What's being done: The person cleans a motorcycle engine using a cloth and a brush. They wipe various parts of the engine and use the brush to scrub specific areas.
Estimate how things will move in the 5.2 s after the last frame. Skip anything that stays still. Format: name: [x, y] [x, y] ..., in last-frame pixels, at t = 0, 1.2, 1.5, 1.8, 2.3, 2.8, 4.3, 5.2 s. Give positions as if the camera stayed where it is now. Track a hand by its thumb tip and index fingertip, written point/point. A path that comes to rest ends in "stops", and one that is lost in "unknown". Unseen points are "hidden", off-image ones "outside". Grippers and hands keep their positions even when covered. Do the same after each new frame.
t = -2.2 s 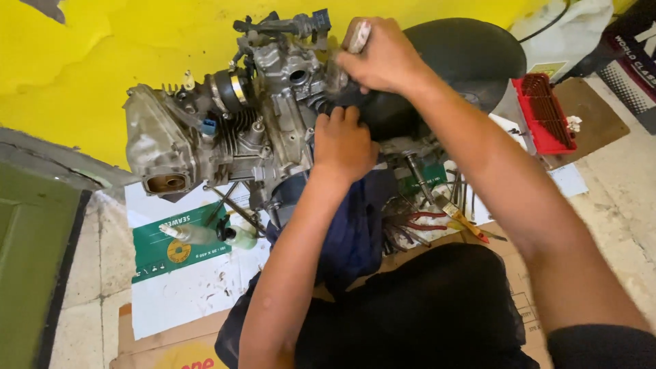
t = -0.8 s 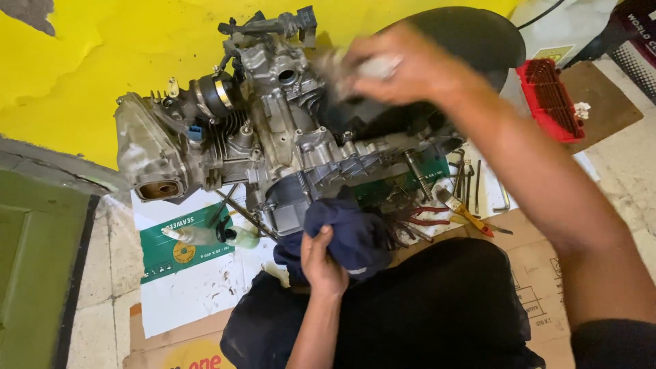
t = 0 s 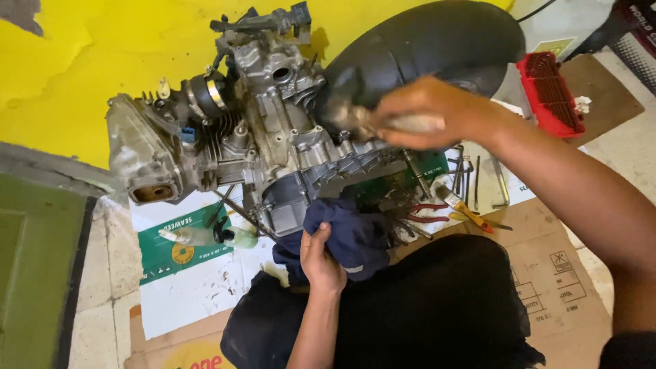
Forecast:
dark blue cloth: [346, 238] [361, 205] [364, 207] [369, 201] [368, 202] [372, 196] [374, 208] [386, 175]
worn wooden-handled brush: [387, 121] [462, 130] [466, 129] [467, 128] [465, 127] [464, 130] [481, 126] [483, 124]
left hand: [323, 226]/[322, 207] [400, 131]/[383, 119] [400, 147]/[393, 111] [411, 127]/[384, 77] [402, 152]/[386, 91] [419, 167]/[399, 117] [403, 140]/[420, 97] [430, 75]/[425, 46]
right hand: [383, 138]/[377, 135] [445, 128]/[446, 121] [447, 119]/[452, 107] [449, 109]/[456, 102] [444, 116]/[454, 106] [447, 118]/[457, 108] [448, 116]/[460, 103] [450, 120]/[458, 102]

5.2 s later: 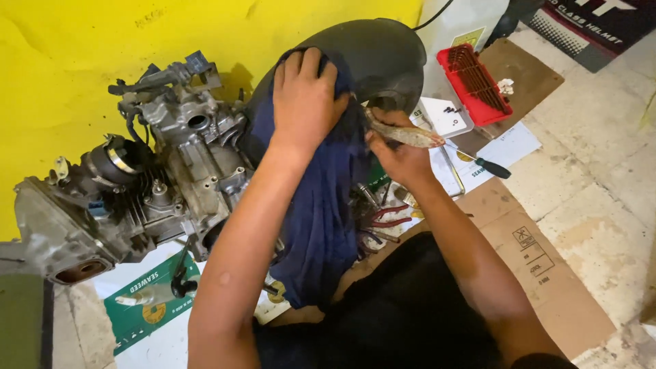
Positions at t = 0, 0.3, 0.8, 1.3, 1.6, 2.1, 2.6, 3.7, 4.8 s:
dark blue cloth: [323, 200] [323, 199] [321, 202] [325, 207] [321, 208] [326, 208] [324, 211] [323, 238] [301, 265]
worn wooden-handled brush: [402, 133] [403, 133] [401, 132] [402, 135] [404, 133] [402, 135] [402, 136] [364, 131] [423, 199]
left hand: [342, 96]/[328, 71] [347, 90]/[327, 90] [342, 87]/[337, 81] [350, 88]/[333, 90] [345, 88]/[338, 84] [349, 92]/[333, 85] [330, 96]/[333, 98] [324, 176]/[319, 167] [297, 206]/[296, 206]
right hand: [371, 135]/[375, 116] [371, 135]/[377, 114] [372, 134]/[376, 113] [373, 135]/[377, 116] [372, 133]/[378, 114] [373, 135]/[378, 117] [373, 134]/[379, 115] [356, 127]/[354, 111] [389, 246]/[402, 237]

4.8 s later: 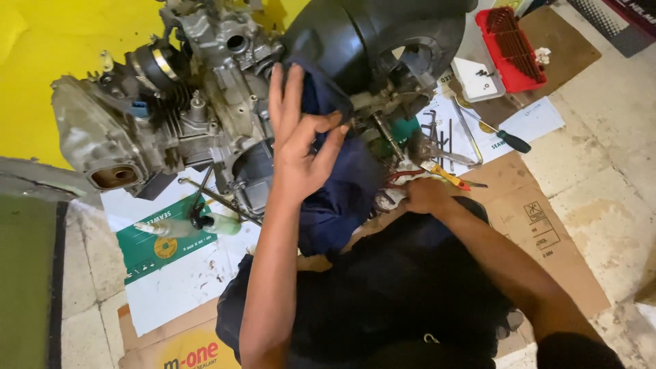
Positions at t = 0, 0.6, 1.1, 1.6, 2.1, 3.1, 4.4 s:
dark blue cloth: [338, 184] [339, 192] [352, 178] [345, 167] [345, 172] [343, 165] [353, 183]
small thin screwdriver with red neck: hidden [389, 116] [382, 114] [373, 94] [371, 97] [365, 76] hidden
left hand: [341, 124]/[339, 125] [354, 136]/[346, 131] [371, 89]/[357, 69] [365, 66]/[357, 49] [363, 72]/[360, 49] [354, 50]/[357, 30] [374, 85]/[372, 63]
right hand: [402, 205]/[415, 199] [411, 122]/[396, 109] [376, 118]/[379, 92] [364, 90]/[368, 68] [360, 102]/[368, 78] [359, 85]/[370, 64] [382, 122]/[386, 80]

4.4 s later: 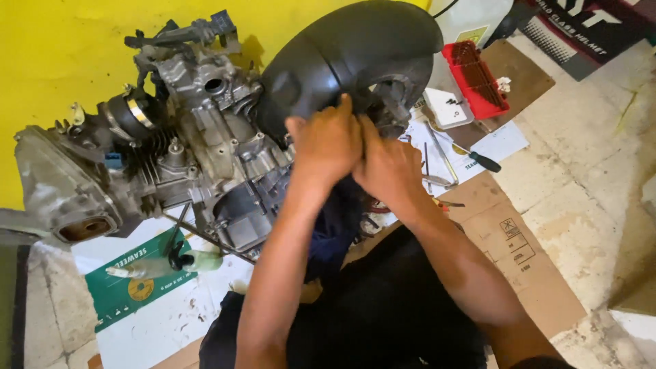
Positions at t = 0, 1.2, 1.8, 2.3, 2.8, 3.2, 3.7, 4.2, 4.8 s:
dark blue cloth: [336, 217] [335, 223] [340, 225] [335, 202] [325, 194] [332, 184] [360, 202] [356, 204] [364, 195]
small thin screwdriver with red neck: hidden [382, 168] [362, 122] [344, 95] [308, 76] [283, 62] [366, 125] [409, 131] [388, 130]
left hand: [352, 123]/[348, 100] [336, 158]/[345, 147] [354, 127]/[345, 105] [334, 86]/[338, 84] [247, 41]/[297, 64] [256, 61]/[306, 52] [360, 128]/[358, 126] [404, 205]/[374, 172] [404, 215]/[390, 200]
right hand: [361, 157]/[363, 117] [373, 167]/[366, 150] [359, 124]/[352, 109] [340, 90]/[335, 79] [286, 42]/[286, 41] [296, 44]/[294, 43] [358, 119]/[359, 114] [387, 130]/[392, 117] [374, 123]/[370, 112]

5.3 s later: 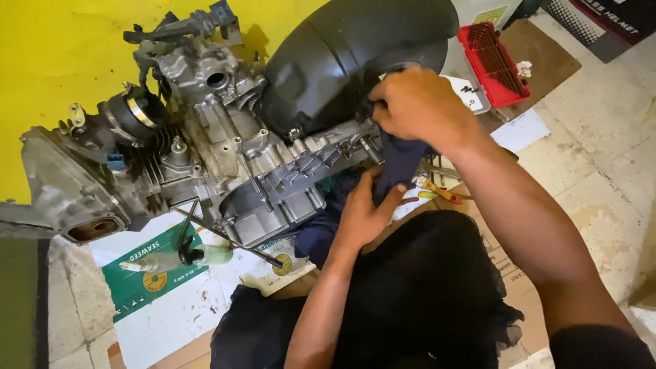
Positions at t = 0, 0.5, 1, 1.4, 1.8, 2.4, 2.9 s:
small thin screwdriver with red neck: [401, 118] [405, 112] [409, 105] [395, 113] [385, 105] [378, 101] [382, 101]
left hand: [401, 188]/[388, 173] [363, 117]/[371, 117] [376, 110]/[380, 122] [376, 113]/[372, 116] [378, 108]/[376, 114] [371, 104]/[381, 107] [368, 98]/[380, 102]
right hand: [375, 109]/[371, 99] [382, 107]/[376, 97] [404, 112]/[404, 98] [392, 116]/[393, 111] [385, 106]/[391, 106] [388, 106]/[395, 107] [382, 102]/[384, 99]

